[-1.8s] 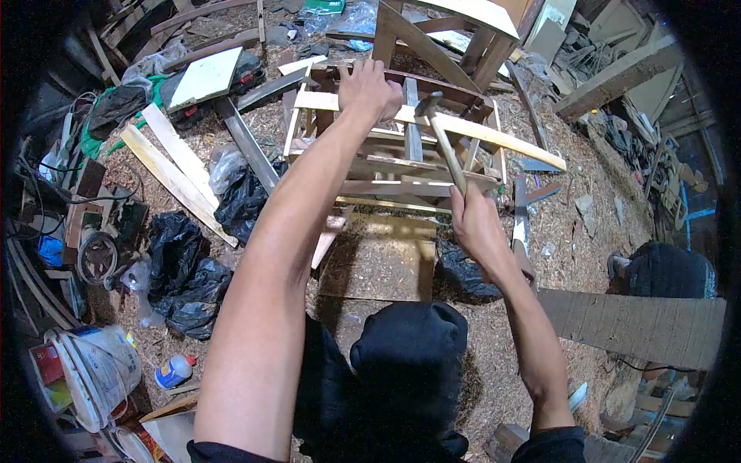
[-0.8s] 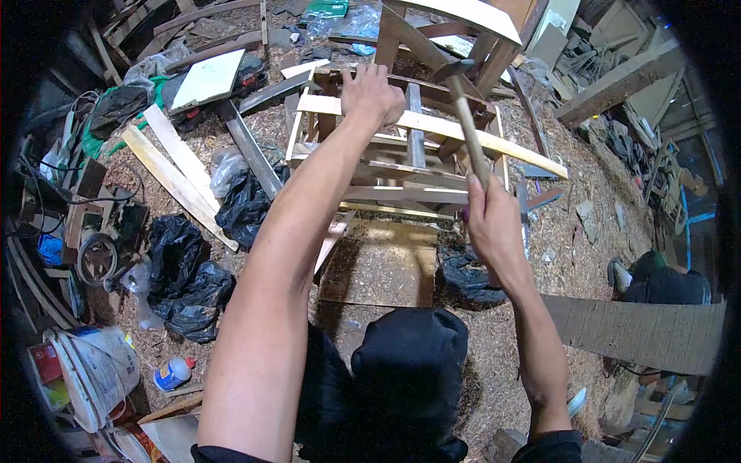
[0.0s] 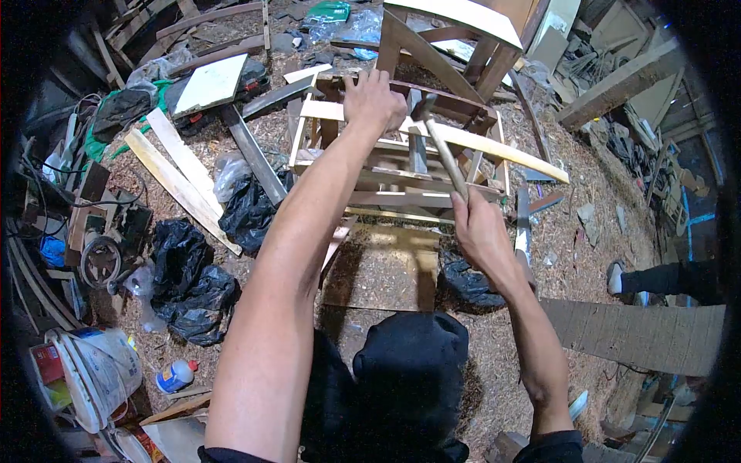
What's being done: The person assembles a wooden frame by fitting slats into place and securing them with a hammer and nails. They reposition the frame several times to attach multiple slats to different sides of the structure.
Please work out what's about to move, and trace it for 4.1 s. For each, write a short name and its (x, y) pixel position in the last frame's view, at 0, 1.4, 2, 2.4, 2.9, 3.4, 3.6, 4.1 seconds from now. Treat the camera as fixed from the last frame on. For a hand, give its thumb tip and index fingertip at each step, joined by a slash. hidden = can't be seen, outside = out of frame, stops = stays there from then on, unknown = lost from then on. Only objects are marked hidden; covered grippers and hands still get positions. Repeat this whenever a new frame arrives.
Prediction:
wooden-handled claw hammer: (445, 154) (454, 147) (470, 134) (455, 147) (456, 152) (468, 144) (459, 148) (474, 136)
right hand: (457, 197)/(464, 206) (465, 185)/(474, 192) (478, 176)/(485, 188) (467, 188)/(473, 200) (473, 189)/(479, 194) (476, 183)/(482, 192) stops

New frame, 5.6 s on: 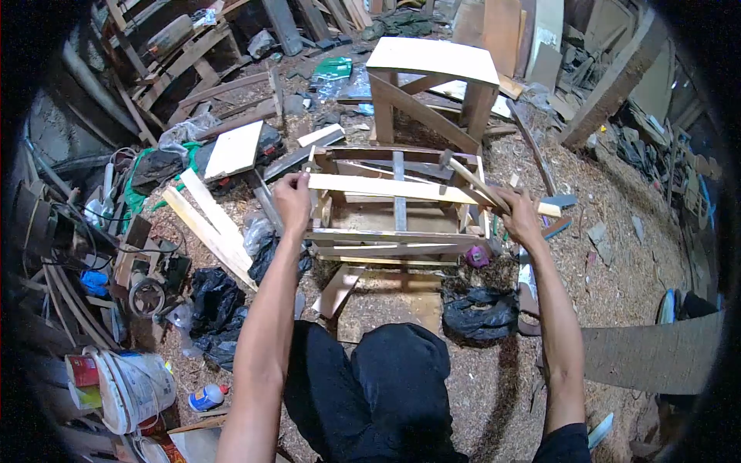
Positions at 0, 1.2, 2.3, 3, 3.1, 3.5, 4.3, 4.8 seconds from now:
wooden-handled claw hammer: (475, 182) (452, 178) (205, 284) (209, 294) (209, 294) (206, 283) (188, 237) (284, 127)
left hand: (305, 172)/(301, 175) (309, 186)/(302, 182) (213, 313)/(209, 309) (217, 308)/(213, 304) (216, 308)/(212, 303) (207, 299)/(204, 296) (187, 262)/(192, 258) (260, 151)/(266, 147)
right hand: (505, 214)/(493, 189) (483, 210)/(475, 190) (206, 299)/(213, 292) (220, 302)/(218, 296) (217, 304)/(217, 298) (209, 293)/(212, 288) (189, 252)/(202, 253) (269, 151)/(292, 154)

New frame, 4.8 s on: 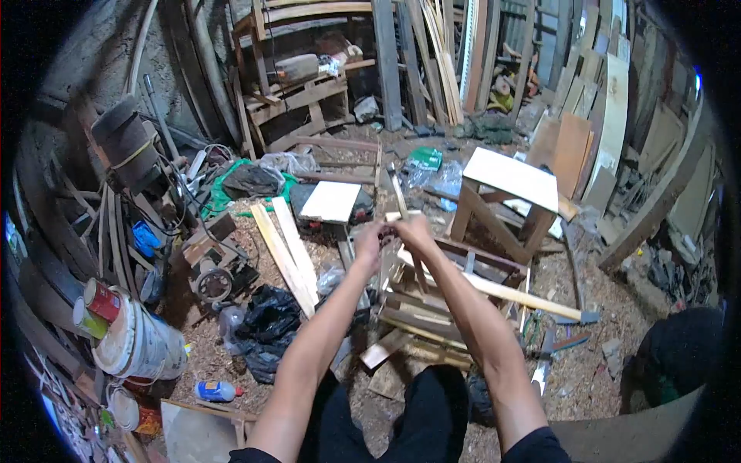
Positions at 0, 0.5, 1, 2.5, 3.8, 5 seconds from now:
wooden-handled claw hammer: (403, 208) (417, 245) (423, 244) (409, 266) (408, 256) (427, 252)
left hand: (380, 220)/(384, 218) (390, 248)/(391, 246) (396, 251)/(395, 249) (392, 254)/(392, 249) (393, 253)/(392, 249) (399, 255)/(393, 254)
right hand: (388, 223)/(401, 231) (409, 259)/(417, 252) (411, 260)/(420, 256) (419, 284)/(418, 270) (417, 274)/(417, 263) (430, 264)/(436, 256)

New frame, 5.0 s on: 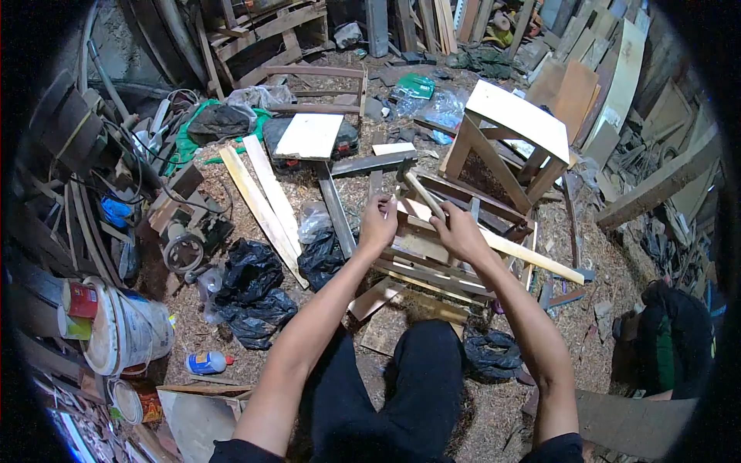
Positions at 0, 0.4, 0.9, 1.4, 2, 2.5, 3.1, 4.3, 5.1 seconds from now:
wooden-handled claw hammer: (430, 201) (432, 218) (418, 211) (413, 211) (432, 220) (436, 214) (410, 201) (417, 202) (414, 217)
left hand: (394, 202)/(386, 199) (394, 204)/(388, 204) (392, 203)/(389, 201) (390, 205)/(388, 204) (391, 201)/(384, 200) (388, 203)/(391, 220) stops
right hand: (434, 217)/(440, 206) (433, 241)/(443, 241) (422, 232)/(430, 231) (417, 232)/(429, 233) (435, 236)/(445, 244) (436, 233)/(445, 241) (415, 226)/(428, 228) (421, 229)/(431, 229) (417, 237)/(428, 239)

